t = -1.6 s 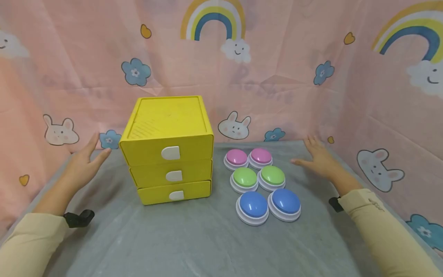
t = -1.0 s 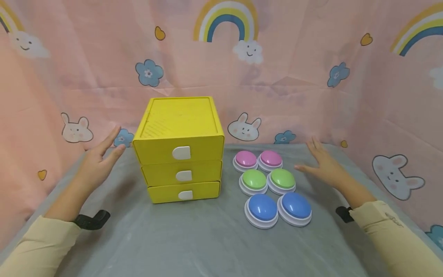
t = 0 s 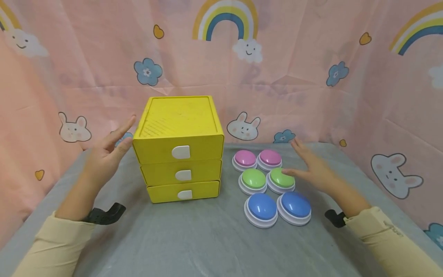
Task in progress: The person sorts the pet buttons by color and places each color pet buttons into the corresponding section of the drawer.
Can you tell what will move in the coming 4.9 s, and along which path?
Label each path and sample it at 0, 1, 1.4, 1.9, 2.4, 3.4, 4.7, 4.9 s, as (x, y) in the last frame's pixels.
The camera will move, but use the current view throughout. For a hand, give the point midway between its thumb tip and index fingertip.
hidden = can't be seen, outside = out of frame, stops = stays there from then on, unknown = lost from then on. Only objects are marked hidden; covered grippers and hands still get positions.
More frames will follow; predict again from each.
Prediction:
yellow plastic drawer with white handle: (179, 150) (179, 150) (179, 150) (179, 150) (179, 150) (180, 149) (178, 165) (176, 171)
right hand: (291, 154) (269, 164) (254, 169) (232, 167) (204, 161) (193, 151) (192, 178) (190, 187)

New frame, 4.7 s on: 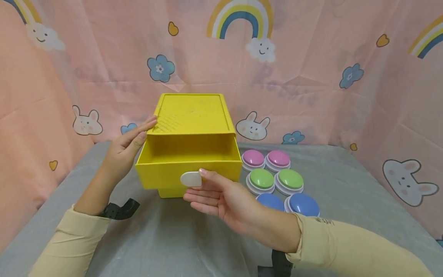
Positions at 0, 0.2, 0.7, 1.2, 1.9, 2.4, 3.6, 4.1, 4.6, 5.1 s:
yellow plastic drawer with white handle: (189, 162) (188, 168) (188, 179) (188, 184) stops
right hand: (203, 176) (201, 185) (204, 207) (207, 215) (207, 226) unknown

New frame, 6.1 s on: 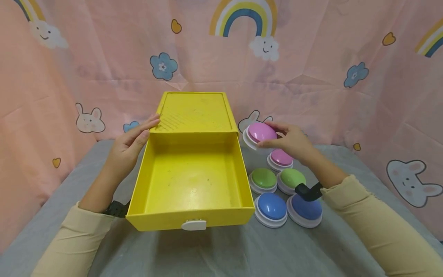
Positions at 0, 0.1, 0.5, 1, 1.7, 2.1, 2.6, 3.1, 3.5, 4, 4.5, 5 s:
pink pet button with white base: (260, 135) (261, 134) (265, 130) (246, 128) (203, 150) (188, 160) (175, 174) (171, 184) (170, 188) stops
right hand: (267, 133) (267, 131) (271, 125) (252, 122) (211, 144) (195, 155) (182, 167) (177, 177) (175, 182) (175, 184) (202, 151) (264, 109)

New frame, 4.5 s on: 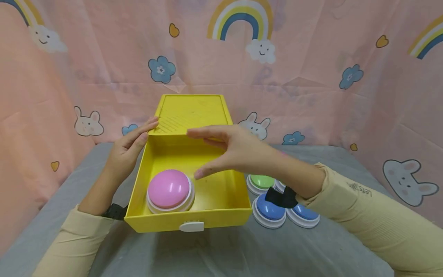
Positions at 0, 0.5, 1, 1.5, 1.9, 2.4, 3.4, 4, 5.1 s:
pink pet button with white base: (278, 160) (278, 160) (278, 160) (278, 160) (278, 160) (278, 160) (278, 160) (280, 156) (266, 129)
right hand: (200, 152) (261, 111) (279, 121) (286, 132) (288, 139) (289, 148) (284, 157) (286, 154) (278, 128)

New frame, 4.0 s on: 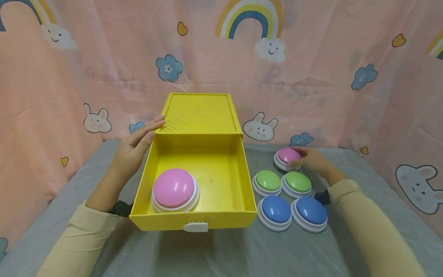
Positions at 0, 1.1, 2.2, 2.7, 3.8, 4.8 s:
pink pet button with white base: (288, 158) (277, 132) (256, 139) (242, 144) (220, 154) (212, 165)
right hand: (293, 155) (286, 129) (264, 133) (250, 138) (229, 148) (218, 163)

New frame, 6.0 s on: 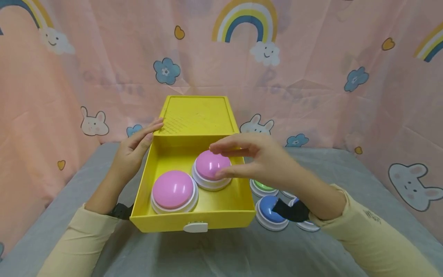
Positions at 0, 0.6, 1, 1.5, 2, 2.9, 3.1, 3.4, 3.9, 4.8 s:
yellow plastic drawer with white handle: (202, 195) (202, 195) (202, 195) (202, 195) (203, 195) (198, 187) (197, 185) (195, 181) (194, 172) (193, 160)
right hand: (221, 164) (236, 231) (224, 247) (210, 243) (205, 234) (204, 214) (204, 209) (205, 201) (204, 190) (206, 174)

